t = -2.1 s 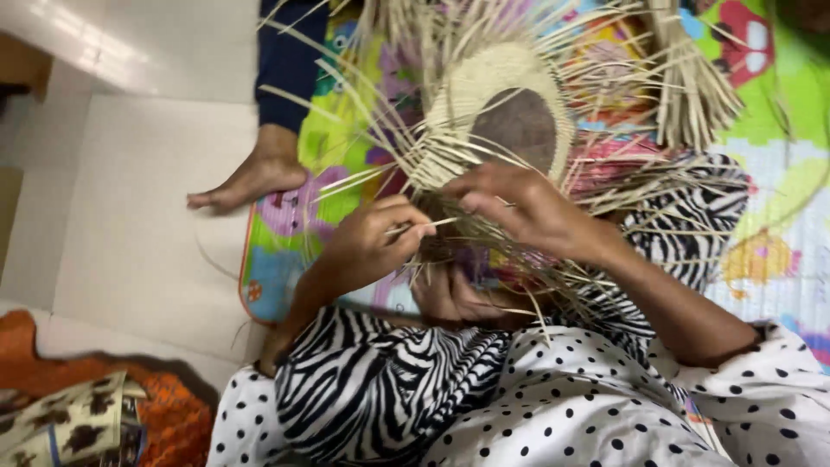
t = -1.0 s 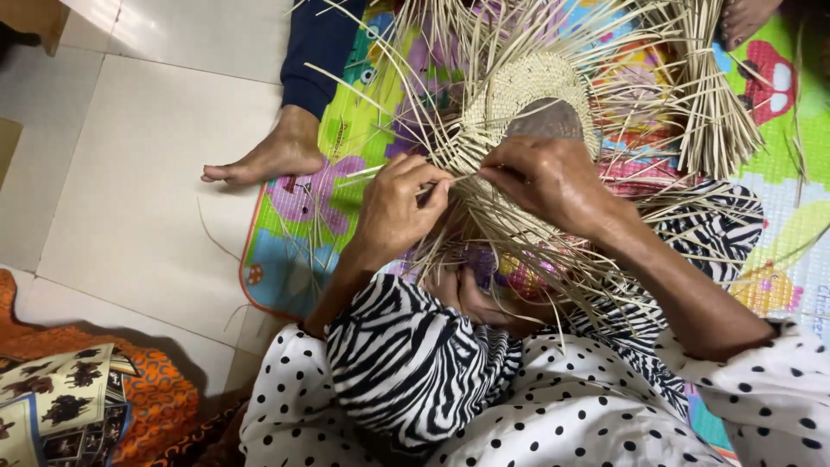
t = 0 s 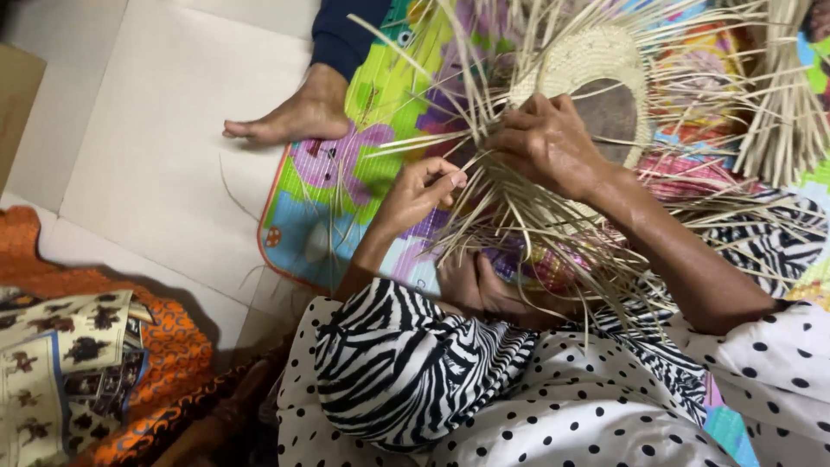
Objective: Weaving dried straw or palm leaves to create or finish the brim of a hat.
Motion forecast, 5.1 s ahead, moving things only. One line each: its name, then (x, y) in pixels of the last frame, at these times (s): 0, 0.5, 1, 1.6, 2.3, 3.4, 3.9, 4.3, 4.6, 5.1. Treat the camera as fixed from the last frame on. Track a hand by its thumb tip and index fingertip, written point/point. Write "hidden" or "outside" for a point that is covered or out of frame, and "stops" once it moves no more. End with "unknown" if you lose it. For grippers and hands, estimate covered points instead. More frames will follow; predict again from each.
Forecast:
single dried straw strip: (469, 163) (442, 187) hidden hidden hidden hidden hidden hidden hidden hidden
left hand: (457, 179)/(462, 180) (401, 200)/(410, 194) (458, 171)/(455, 158) (474, 153)/(482, 151) (484, 149)/(476, 133) (477, 145)/(468, 137) (471, 154)/(462, 146) stops
right hand: (496, 157)/(494, 149) (501, 146)/(496, 144) (507, 143)/(505, 135) (504, 146)/(507, 138) (542, 113)/(543, 112) (506, 165)/(499, 151) (493, 153)/(489, 147) (511, 146)/(496, 148) (511, 139)/(496, 129) (490, 154)/(485, 150)

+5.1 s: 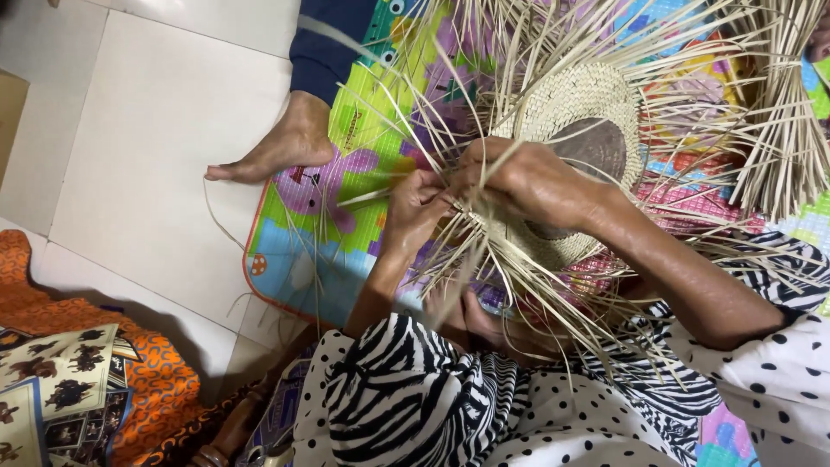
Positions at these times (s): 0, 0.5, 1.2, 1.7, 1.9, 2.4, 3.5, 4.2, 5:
left hand: (458, 189)/(447, 184) (458, 192)/(451, 183) (450, 204)/(452, 189) (456, 201)/(455, 179) (463, 199)/(462, 191) (454, 194)/(461, 195) (459, 190)/(464, 191) (474, 201)/(476, 198) (463, 190)/(467, 201)
right hand: (475, 194)/(470, 189) (452, 205)/(459, 190) (458, 196)/(453, 189) (465, 193)/(459, 193) (453, 185)/(448, 162) (472, 205)/(461, 197) (483, 202)/(477, 191) (474, 188)/(466, 184) (487, 205)/(477, 188)

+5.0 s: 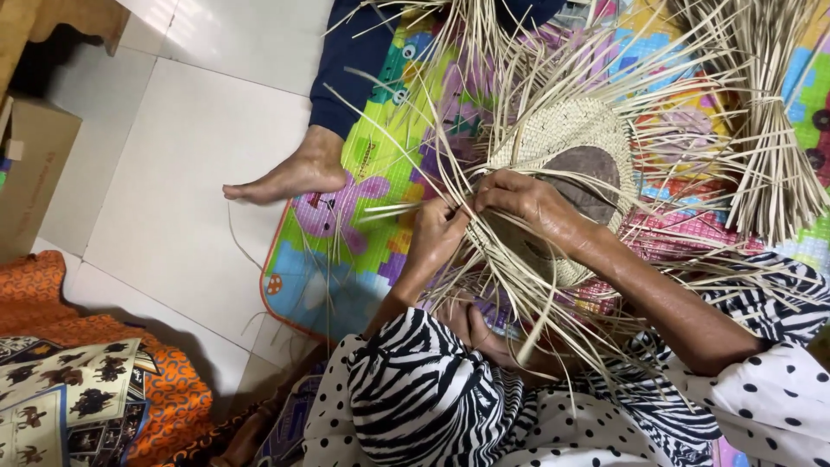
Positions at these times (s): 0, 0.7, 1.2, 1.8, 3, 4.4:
left hand: (464, 211)/(468, 221) (471, 197)/(470, 201) (457, 202)/(460, 211) (473, 208)/(469, 209) (476, 201)/(473, 203) (497, 184)/(488, 179)
right hand: (486, 223)/(476, 208) (476, 196)/(474, 181) (494, 216)/(478, 206) (482, 188)/(477, 182) (501, 185)/(507, 180) (482, 226)/(494, 224)

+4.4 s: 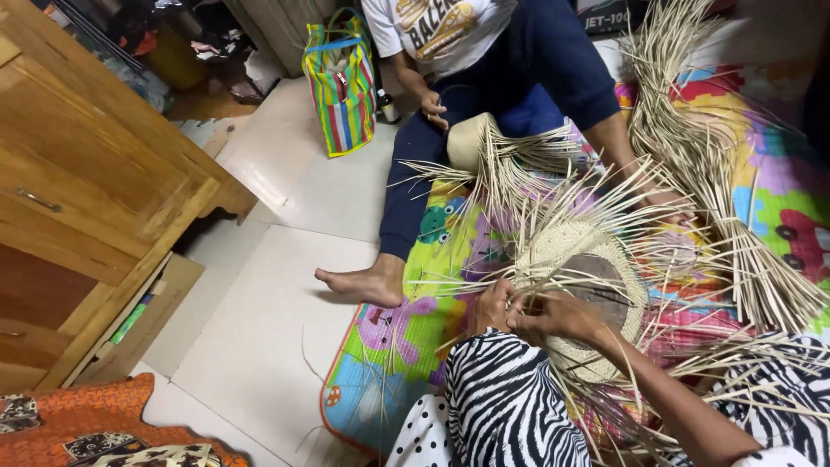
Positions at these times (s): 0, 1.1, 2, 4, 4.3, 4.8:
partly woven straw hat with dark center: (580, 296) (581, 290) (576, 285) (565, 288) (578, 282) (573, 281)
left hand: (523, 295)/(514, 291) (507, 299)/(501, 318) (511, 291)/(502, 303) (500, 281)/(484, 306) (495, 274)/(496, 294) (496, 286)/(488, 310)
right hand: (514, 325)/(525, 326) (591, 373)/(555, 326) (591, 356)/(590, 364) outside/(817, 366) (550, 333)/(541, 329) (696, 391)/(679, 380)

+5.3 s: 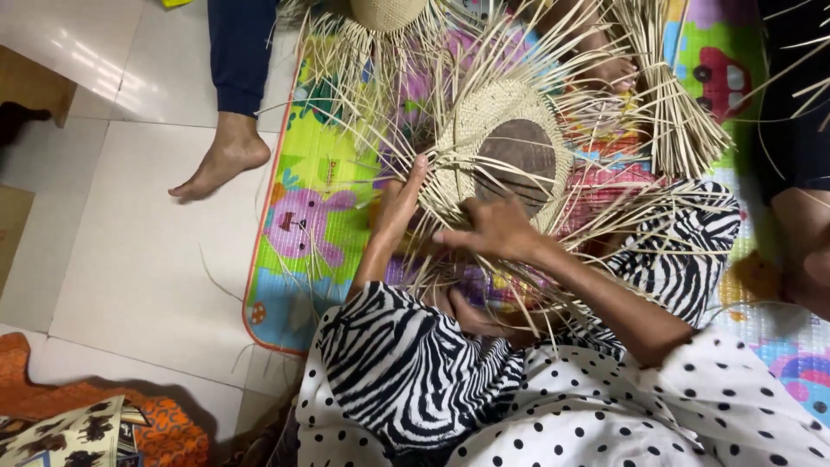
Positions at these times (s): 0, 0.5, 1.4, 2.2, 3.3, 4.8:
left hand: (419, 170)/(417, 197) (431, 172)/(425, 195) (428, 181)/(413, 199) (377, 257)/(425, 271) (374, 242)/(417, 265) (462, 250)/(466, 225)
right hand: (443, 242)/(469, 220) (462, 184)/(474, 194) (608, 309)/(603, 292) (683, 295)/(660, 277) (718, 164)/(727, 170) unknown

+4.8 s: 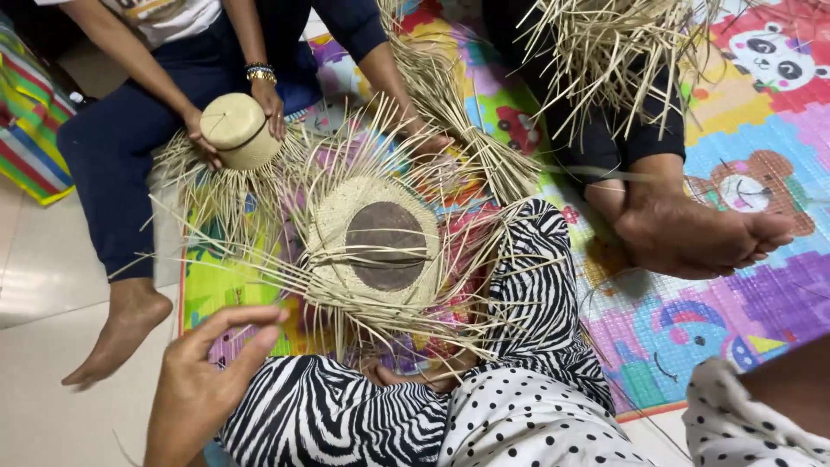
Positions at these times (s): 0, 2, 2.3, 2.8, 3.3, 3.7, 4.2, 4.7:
single dried straw strip: hidden (399, 337) hidden hidden hidden (341, 250) (327, 290) (318, 291)
left hand: (281, 344)/(282, 321) (395, 395)/(412, 390) (347, 421)/(351, 404) (257, 329)/(259, 298) (237, 328)/(230, 294) (310, 290)/(320, 257) (267, 302)/(276, 300) (108, 431)/(112, 432)

